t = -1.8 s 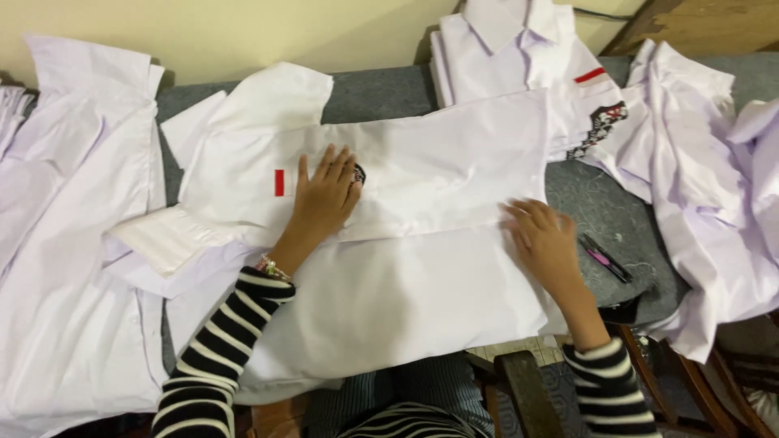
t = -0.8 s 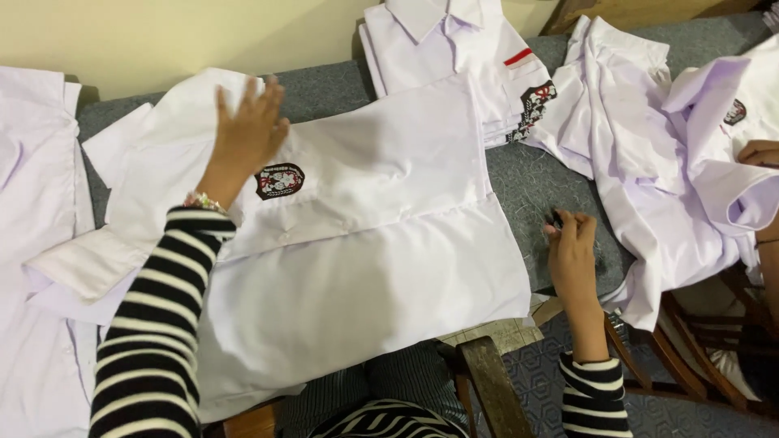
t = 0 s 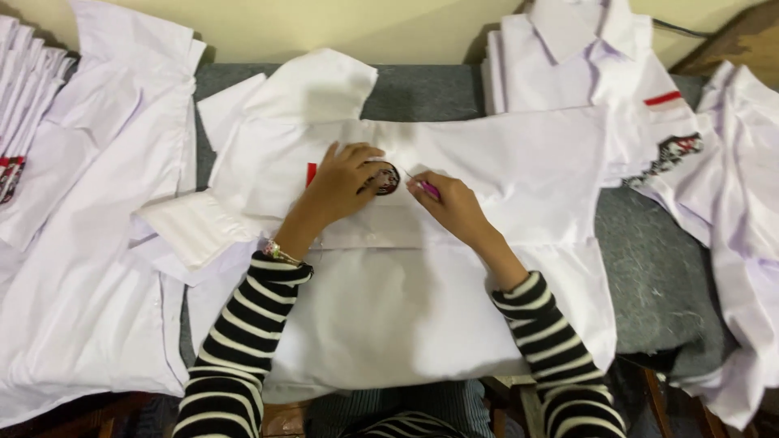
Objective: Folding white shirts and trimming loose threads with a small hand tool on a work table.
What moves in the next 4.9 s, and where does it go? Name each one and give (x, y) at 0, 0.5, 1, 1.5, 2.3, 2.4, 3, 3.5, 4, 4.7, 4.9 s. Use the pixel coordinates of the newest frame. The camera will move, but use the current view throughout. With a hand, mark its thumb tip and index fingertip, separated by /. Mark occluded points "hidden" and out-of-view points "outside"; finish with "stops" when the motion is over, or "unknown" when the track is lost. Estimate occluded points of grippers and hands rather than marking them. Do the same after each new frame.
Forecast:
white short-sleeved uniform shirt with badge: (402, 243) (399, 237) (395, 235) stops
black and pink thread snips: (426, 187) (417, 182) (430, 194) (412, 199) (405, 194) (402, 196) (410, 189) (411, 176) (410, 196) (406, 201) (406, 203)
left hand: (382, 180)/(384, 168) (384, 206)/(384, 189) (382, 195)/(377, 196) (375, 190)/(371, 191) (380, 197)/(378, 191) stops
right hand: (411, 193)/(412, 181) (410, 198)/(413, 173) (413, 202)/(413, 188) (395, 202)/(394, 195) (392, 196)/(393, 190) (392, 195)/(390, 191) (402, 191)/(401, 193) (419, 180)/(417, 176) (404, 205)/(410, 198) (398, 210)/(403, 205) (399, 210)/(404, 205)

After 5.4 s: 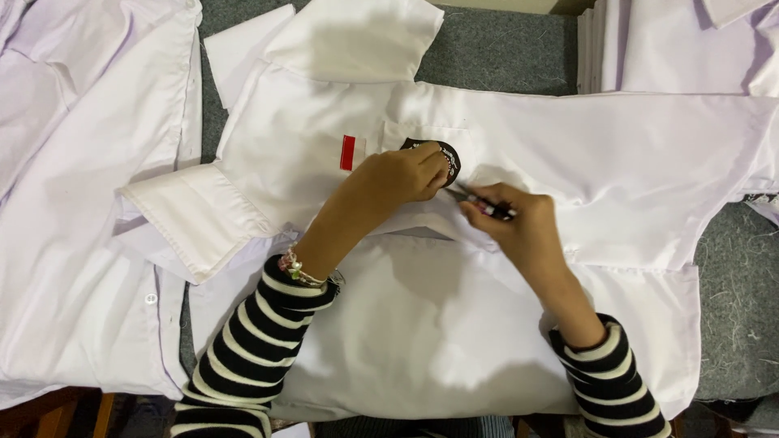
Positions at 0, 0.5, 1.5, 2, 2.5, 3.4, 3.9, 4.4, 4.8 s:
white short-sleeved uniform shirt with badge: (438, 238) (441, 259) (438, 245) (440, 249) (429, 241) (447, 254) (439, 254) (436, 259) (455, 262)
black and pink thread snips: (484, 204) (528, 169) (514, 179) (523, 183) (525, 178) (717, 300) (708, 303) stops
left hand: (444, 183)/(437, 169) (452, 241)/(435, 240) (383, 244)/(363, 126) (364, 136)/(352, 90) (367, 124)/(364, 84) (459, 383)/(455, 321) (393, 407)/(408, 377) (240, 369)/(203, 354) (247, 389)/(237, 379)
right hand: (457, 208)/(469, 190) (516, 172)/(529, 165) (491, 221)/(507, 177) (504, 200)/(506, 188) (510, 183)/(530, 197) (707, 298)/(757, 281) (680, 338)/(690, 343) (725, 334)/(717, 340) (748, 326)/(746, 329)

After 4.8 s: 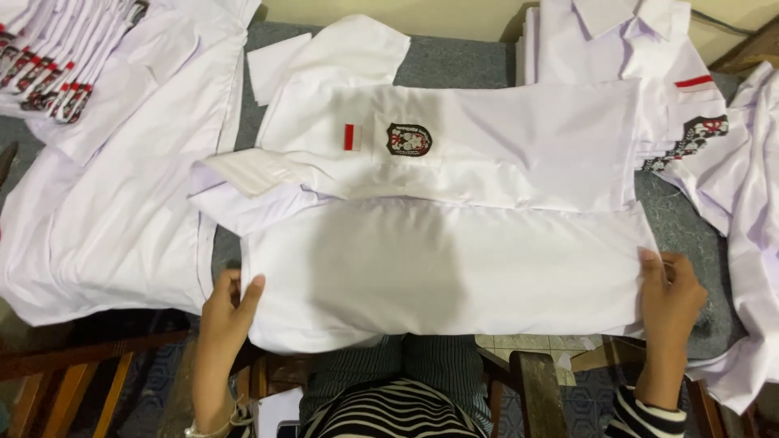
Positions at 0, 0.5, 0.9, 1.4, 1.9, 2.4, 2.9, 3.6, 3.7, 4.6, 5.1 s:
left hand: (260, 280)/(252, 284) (249, 274)/(229, 272) (260, 239)/(247, 217) (295, 243)/(293, 224) (283, 218)/(288, 204) (268, 91)/(263, 82) (294, 82)/(276, 76) (311, 190)/(320, 151) (307, 190)/(318, 147) (411, 97)/(400, 90) (422, 109)/(423, 98)
right hand: (646, 252)/(652, 261) (615, 278)/(631, 280) (641, 201)/(638, 196) (651, 195)/(639, 198) (631, 162)/(630, 155) (626, 107)/(635, 98) (635, 102)/(645, 87) (634, 160)/(634, 177) (637, 157)/(639, 171) (591, 83)/(614, 81) (526, 86)/(524, 82)

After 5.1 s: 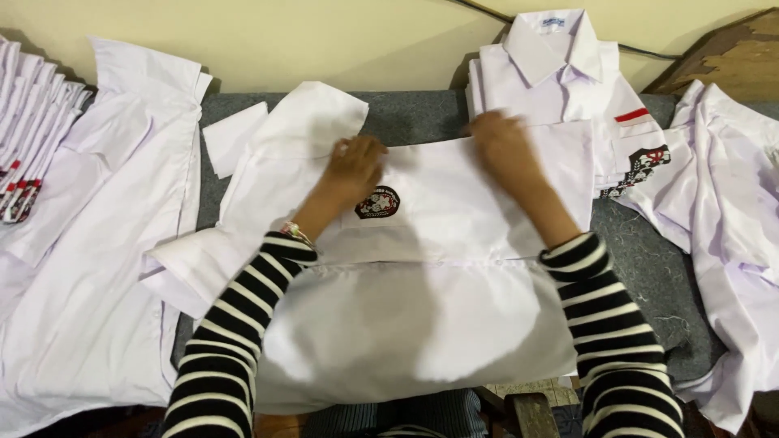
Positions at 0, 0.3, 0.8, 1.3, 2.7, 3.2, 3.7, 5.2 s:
left hand: (381, 167)/(382, 155) (391, 186)/(389, 157) (393, 189)/(388, 155) (393, 188)/(389, 154) (288, 338)/(294, 302) (248, 298)/(240, 267) (267, 279)/(257, 260) (254, 305)/(237, 317)
right hand: (478, 135)/(476, 131) (398, 194)/(393, 170) (401, 183)/(399, 160) (402, 183)/(399, 155) (384, 281)/(377, 256) (280, 275)/(273, 260) (278, 235)/(262, 232) (293, 282)/(287, 275)

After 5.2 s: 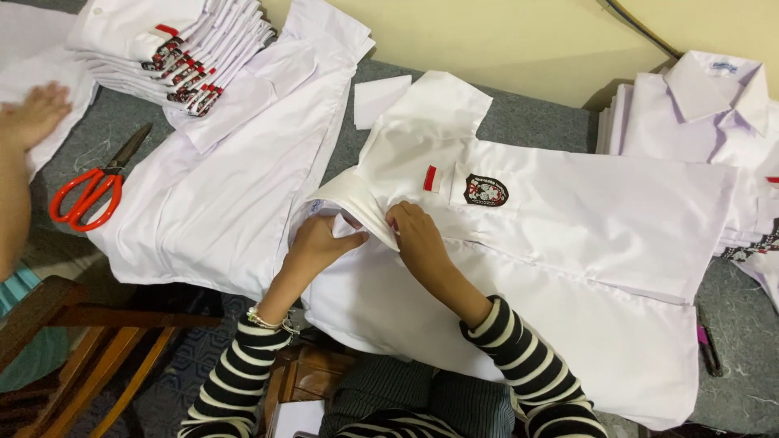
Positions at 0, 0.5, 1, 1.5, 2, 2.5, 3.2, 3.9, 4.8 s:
left hand: (372, 235)/(350, 243) (376, 219)/(353, 230) (370, 218)/(354, 232) (373, 211)/(357, 229) (376, 212)/(362, 227) (372, 221)/(362, 233) (368, 222)/(352, 228) stops
right hand: (393, 235)/(391, 227) (383, 243)/(381, 232) (377, 223)/(377, 218) (380, 224)/(378, 215) (378, 225)/(379, 216) (373, 234)/(380, 220) (379, 234)/(390, 217) (386, 234)/(391, 219) (379, 232)/(382, 217)

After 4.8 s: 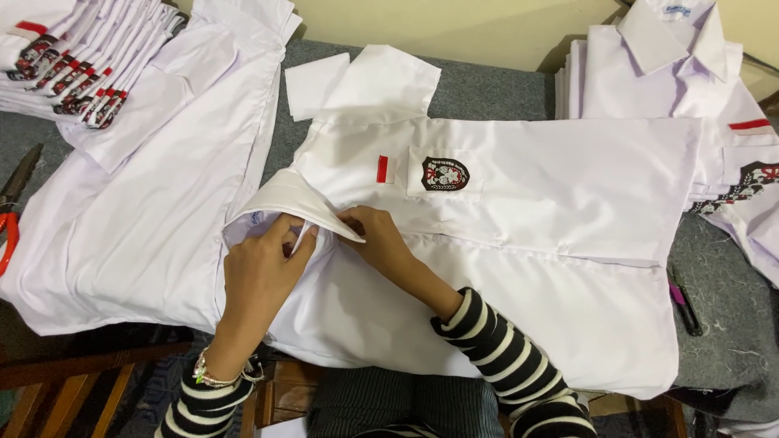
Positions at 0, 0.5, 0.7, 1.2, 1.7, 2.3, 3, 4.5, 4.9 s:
left hand: (313, 232)/(298, 236) (310, 228)/(295, 231) (310, 229)/(297, 231) (312, 233)/(297, 234) (318, 233)/(306, 235) (318, 232)/(310, 227) (319, 231)/(312, 222) (244, 217)/(243, 215) (291, 236)/(283, 259)
right hand: (332, 236)/(332, 219) (340, 234)/(342, 213) (338, 237)/(343, 216) (341, 236)/(345, 225) (354, 223)/(349, 224) (347, 224)/(349, 217) (346, 218)/(348, 214) (331, 232)/(320, 215) (334, 228)/(329, 217)

